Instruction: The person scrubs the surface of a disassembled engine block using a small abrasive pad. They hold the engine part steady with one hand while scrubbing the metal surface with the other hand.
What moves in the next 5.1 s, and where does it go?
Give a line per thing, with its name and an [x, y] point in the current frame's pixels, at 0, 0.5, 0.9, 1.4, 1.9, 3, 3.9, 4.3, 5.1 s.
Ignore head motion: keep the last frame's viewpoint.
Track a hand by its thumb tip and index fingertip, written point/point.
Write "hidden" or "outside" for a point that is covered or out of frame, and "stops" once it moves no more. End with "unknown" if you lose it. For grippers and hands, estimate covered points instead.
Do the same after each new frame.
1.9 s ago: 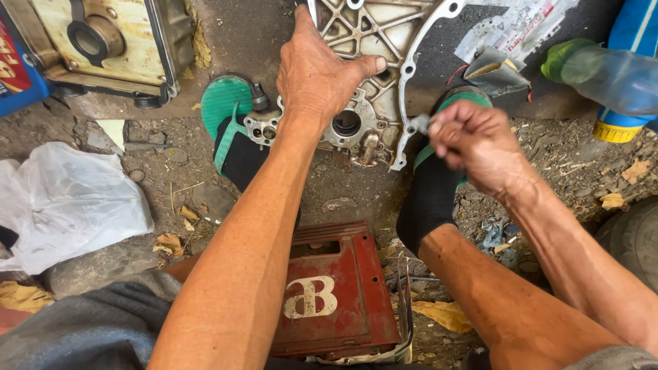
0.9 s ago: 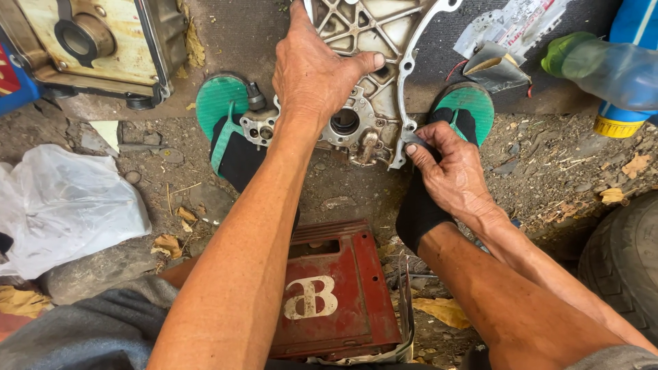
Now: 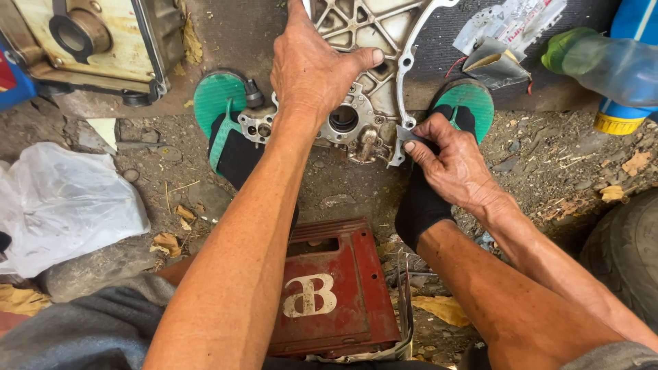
left hand: [372, 56]/[314, 11] [369, 57]/[316, 15] [370, 56]/[317, 13] [370, 56]/[317, 15] [369, 54]/[319, 27] [368, 56]/[317, 23] [370, 54]/[325, 37] [369, 54]/[330, 53] [365, 53]/[331, 51]
right hand: [413, 144]/[419, 139] [423, 142]/[432, 136] [420, 145]/[427, 142] [417, 145]/[425, 141] [422, 139]/[430, 137] [424, 141]/[423, 134] [414, 144]/[415, 135] stops

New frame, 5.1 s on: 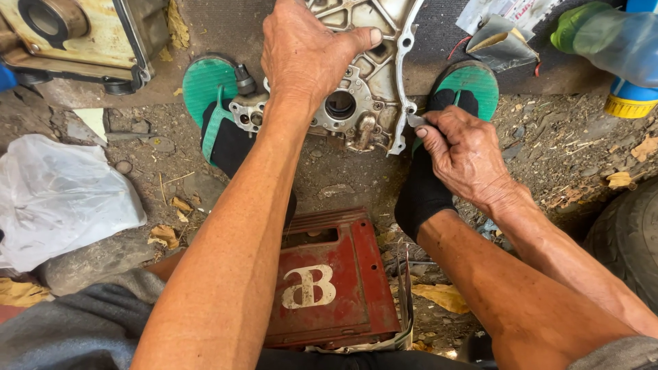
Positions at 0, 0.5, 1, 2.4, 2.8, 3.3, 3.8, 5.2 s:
small dark gray abrasive strip: [416, 121] [414, 124] [416, 122] [401, 88] [403, 95] [401, 89] [405, 87] [405, 96]
right hand: [420, 130]/[422, 125] [420, 133]/[424, 126] [421, 129]/[425, 124] [420, 93]/[426, 97] [420, 96]/[432, 103] [420, 85]/[441, 94] [429, 80]/[436, 90] [422, 101]/[430, 112]

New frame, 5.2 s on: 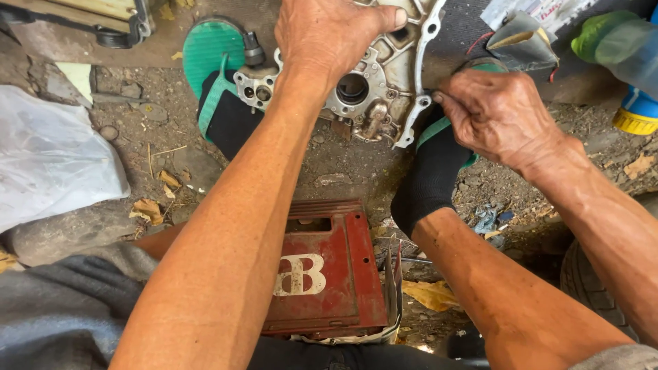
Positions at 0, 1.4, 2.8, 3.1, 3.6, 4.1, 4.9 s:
small dark gray abrasive strip: [431, 91] [434, 97] [421, 116] [428, 117] [425, 118] [439, 105] [438, 116]
right hand: [448, 98]/[455, 110] [446, 106]/[445, 109] [421, 132]/[428, 134] [427, 135]/[434, 137] [425, 135]/[434, 136] [439, 118]/[452, 120] [456, 125]/[449, 128]

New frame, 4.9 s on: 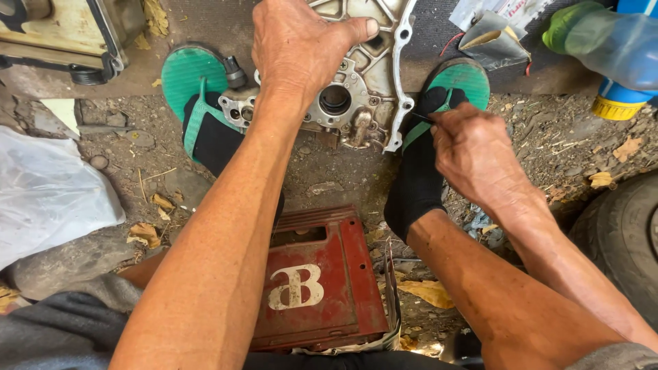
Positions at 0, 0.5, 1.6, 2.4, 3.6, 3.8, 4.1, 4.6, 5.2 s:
small dark gray abrasive strip: [423, 118] [426, 115] [410, 111] [403, 120] [406, 120] [408, 123] [449, 122] [448, 123] [466, 128]
left hand: [367, 26]/[330, 23] [367, 37]/outside [371, 43]/outside [372, 42]/outside [371, 40]/outside [376, 39]/outside [374, 37]/outside stops
right hand: [441, 126]/[435, 129] [436, 132]/[429, 120] [421, 121]/[414, 115] [411, 130]/[407, 126] [411, 129]/[406, 123] [416, 129]/[412, 127] [412, 130]/[412, 121] [404, 130]/[409, 133] [425, 120]/[428, 147]

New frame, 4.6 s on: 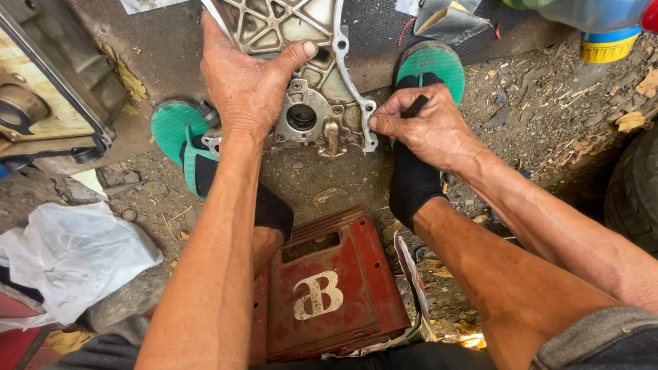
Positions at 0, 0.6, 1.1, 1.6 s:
small dark gray abrasive strip: [414, 107] [434, 107] [401, 116] [472, 35]
right hand: [373, 127]/[379, 128] [390, 111]/[403, 135] [373, 132]/[379, 137] [413, 67]/[452, 58]

